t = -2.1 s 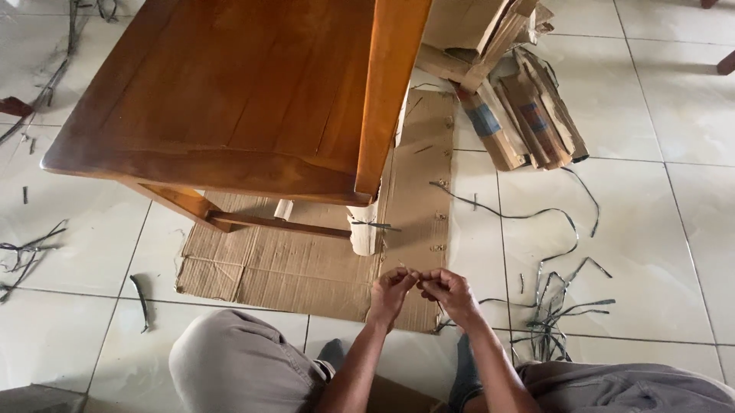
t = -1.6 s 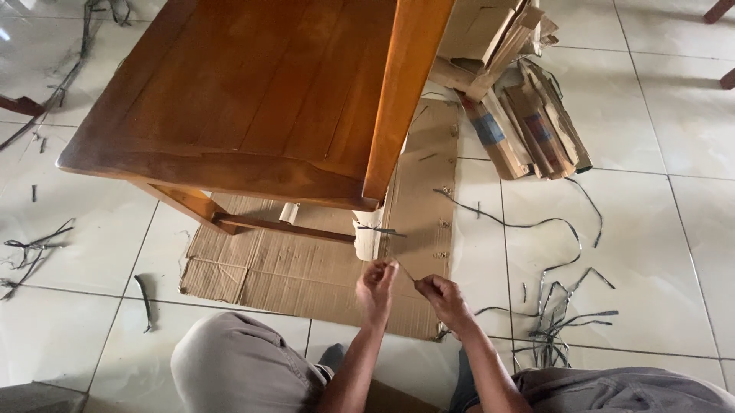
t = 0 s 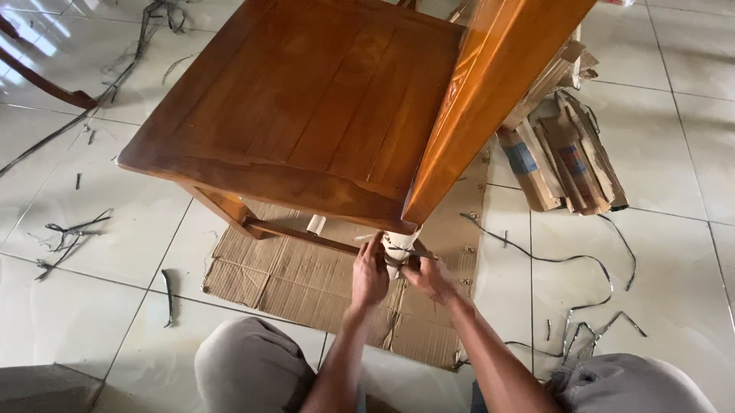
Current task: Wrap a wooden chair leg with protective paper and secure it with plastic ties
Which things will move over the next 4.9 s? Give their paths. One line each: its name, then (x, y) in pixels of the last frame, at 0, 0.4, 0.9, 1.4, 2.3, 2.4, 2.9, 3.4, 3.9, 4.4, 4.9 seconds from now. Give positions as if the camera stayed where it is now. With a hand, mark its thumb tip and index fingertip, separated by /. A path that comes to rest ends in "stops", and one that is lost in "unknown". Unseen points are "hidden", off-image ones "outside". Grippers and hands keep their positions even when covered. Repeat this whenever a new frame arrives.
black plastic tie: (394, 263) (392, 264) (392, 266) (406, 272) (405, 275) (398, 274) (401, 278) (401, 279) (400, 278) (395, 269) (395, 272)
left hand: (382, 256)/(384, 231) (381, 249)/(383, 246) (387, 270)/(389, 271) (395, 273)/(394, 277) (402, 283)/(401, 284) (406, 284)/(402, 287) (405, 297)/(405, 292) (402, 293)/(401, 288) (395, 279)/(393, 281) (383, 269)/(388, 272) (391, 272)/(393, 276)
right hand: (398, 269)/(397, 254) (400, 265)/(404, 252) (395, 270)/(410, 273) (417, 282)/(413, 276) (417, 279)/(416, 276) (404, 275)/(404, 272) (401, 279)/(402, 279) (407, 286)/(401, 283) (405, 286)/(401, 284) stops

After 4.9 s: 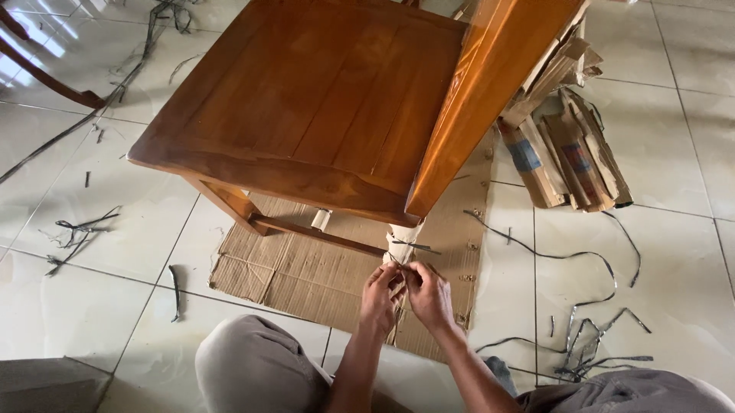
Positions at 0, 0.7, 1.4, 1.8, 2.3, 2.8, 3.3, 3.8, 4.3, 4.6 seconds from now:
left hand: (394, 263)/(396, 267) (403, 278)/(400, 274) (388, 272)/(389, 273) (382, 270)/(385, 269) (380, 270)/(384, 269) (392, 280)/(396, 278) (399, 271)/(398, 272) (395, 261)/(398, 269) stops
right hand: (405, 271)/(403, 271) (406, 276)/(405, 272) (422, 262)/(421, 259) (421, 265)/(422, 260) (418, 265)/(418, 264) (408, 272)/(404, 263) (405, 267)/(401, 264) (402, 264)/(398, 260) (401, 264)/(402, 262) (404, 267)/(407, 266)

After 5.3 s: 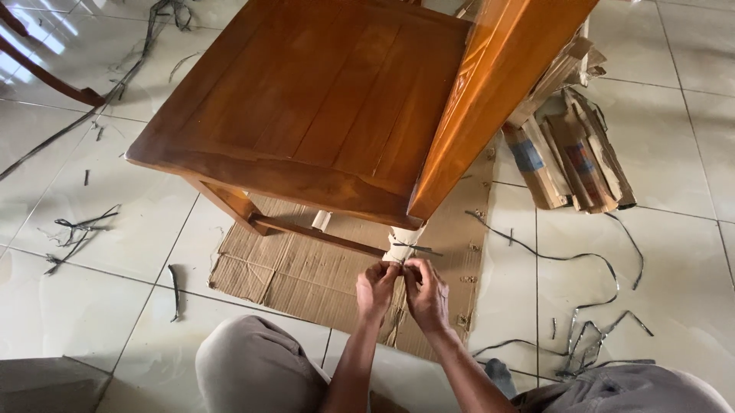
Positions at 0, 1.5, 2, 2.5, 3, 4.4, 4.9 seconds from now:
left hand: (394, 268)/(399, 271) (395, 270)/(396, 266) (395, 268)/(397, 267) (386, 268)/(388, 265) (384, 266)/(387, 262) (450, 319)/(449, 318) (472, 334)/(471, 332)
right hand: (405, 268)/(403, 264) (402, 270)/(399, 266) (403, 270)/(400, 267) (415, 267)/(417, 263) (414, 271)/(417, 274) (520, 329)/(521, 328) (537, 357)/(544, 354)

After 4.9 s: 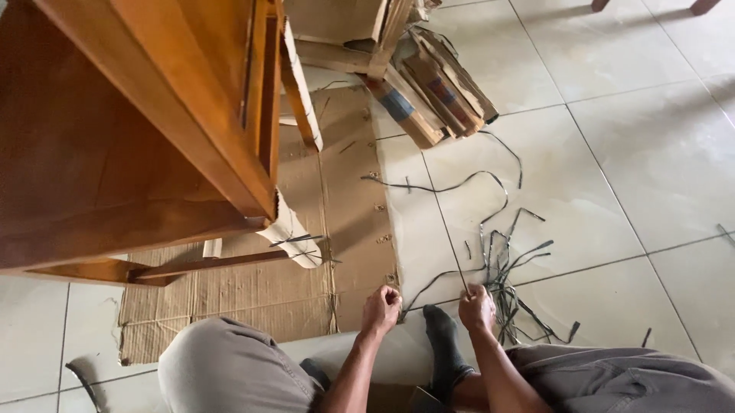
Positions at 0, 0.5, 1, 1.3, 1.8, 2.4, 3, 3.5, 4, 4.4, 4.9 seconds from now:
black plastic tie: hidden hidden hidden hidden (474, 264) (464, 275) (421, 288) (385, 276) (354, 283) (333, 292) (330, 264)
pile of black plastic ties: (503, 287) (508, 289) (510, 290) (503, 288) (506, 291) (480, 279) stops
left hand: (399, 300)/(398, 298) (407, 301)/(406, 301) (406, 304)/(405, 304) (404, 305)/(403, 305) (411, 302)/(409, 303) (407, 301)/(406, 300) (417, 280)/(418, 293) (389, 272)/(393, 276) (358, 282)/(360, 284) (309, 290)/(316, 293) (280, 284)/(284, 280)
right hand: (463, 292)/(469, 285) (502, 303)/(509, 295) (497, 293)/(496, 289) (498, 287)/(491, 280) (470, 268)/(472, 266) (481, 281)/(478, 274) (428, 290)/(425, 289) (411, 299)/(411, 294) (367, 288)/(369, 293) (350, 292)/(354, 293) (369, 246)/(372, 252)

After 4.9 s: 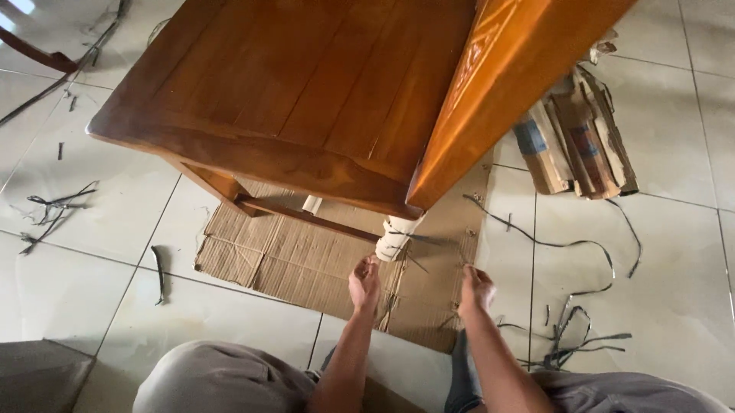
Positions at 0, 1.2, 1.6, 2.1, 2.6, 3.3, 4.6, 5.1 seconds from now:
black plastic tie: (423, 264) (385, 253) (389, 261) (385, 277) (387, 281) (393, 281) (391, 274) (389, 269)
left hand: (374, 262)/(376, 259) (372, 252)/(370, 238) (377, 266)/(376, 270) (384, 284)/(381, 283) (387, 284)/(386, 285) (391, 292)/(388, 291) (390, 273)/(392, 272) (389, 281)/(391, 270)
right hand: (466, 264)/(465, 271) (398, 228)/(400, 225) (397, 260)/(402, 261) (400, 285)/(401, 290) (394, 309)/(395, 307) (399, 282)/(400, 277) (394, 275)/(397, 281) (398, 275)/(398, 282)

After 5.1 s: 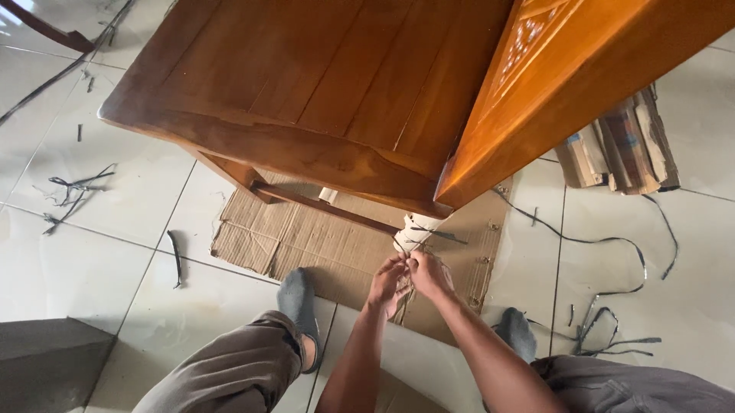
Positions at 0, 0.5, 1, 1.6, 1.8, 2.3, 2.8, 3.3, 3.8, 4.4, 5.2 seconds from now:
left hand: (403, 266)/(406, 255) (397, 265)/(396, 265) (380, 256)/(383, 260) (376, 258)/(381, 260) (385, 269)/(390, 267) (402, 275)/(406, 272) (380, 245)/(393, 252) (404, 252)/(401, 256) stops
right hand: (413, 261)/(413, 268) (415, 262)/(413, 258) (430, 257)/(430, 250) (422, 267)/(417, 262) (415, 265)/(409, 256) (415, 265)/(405, 256) (407, 256)/(407, 255) stops

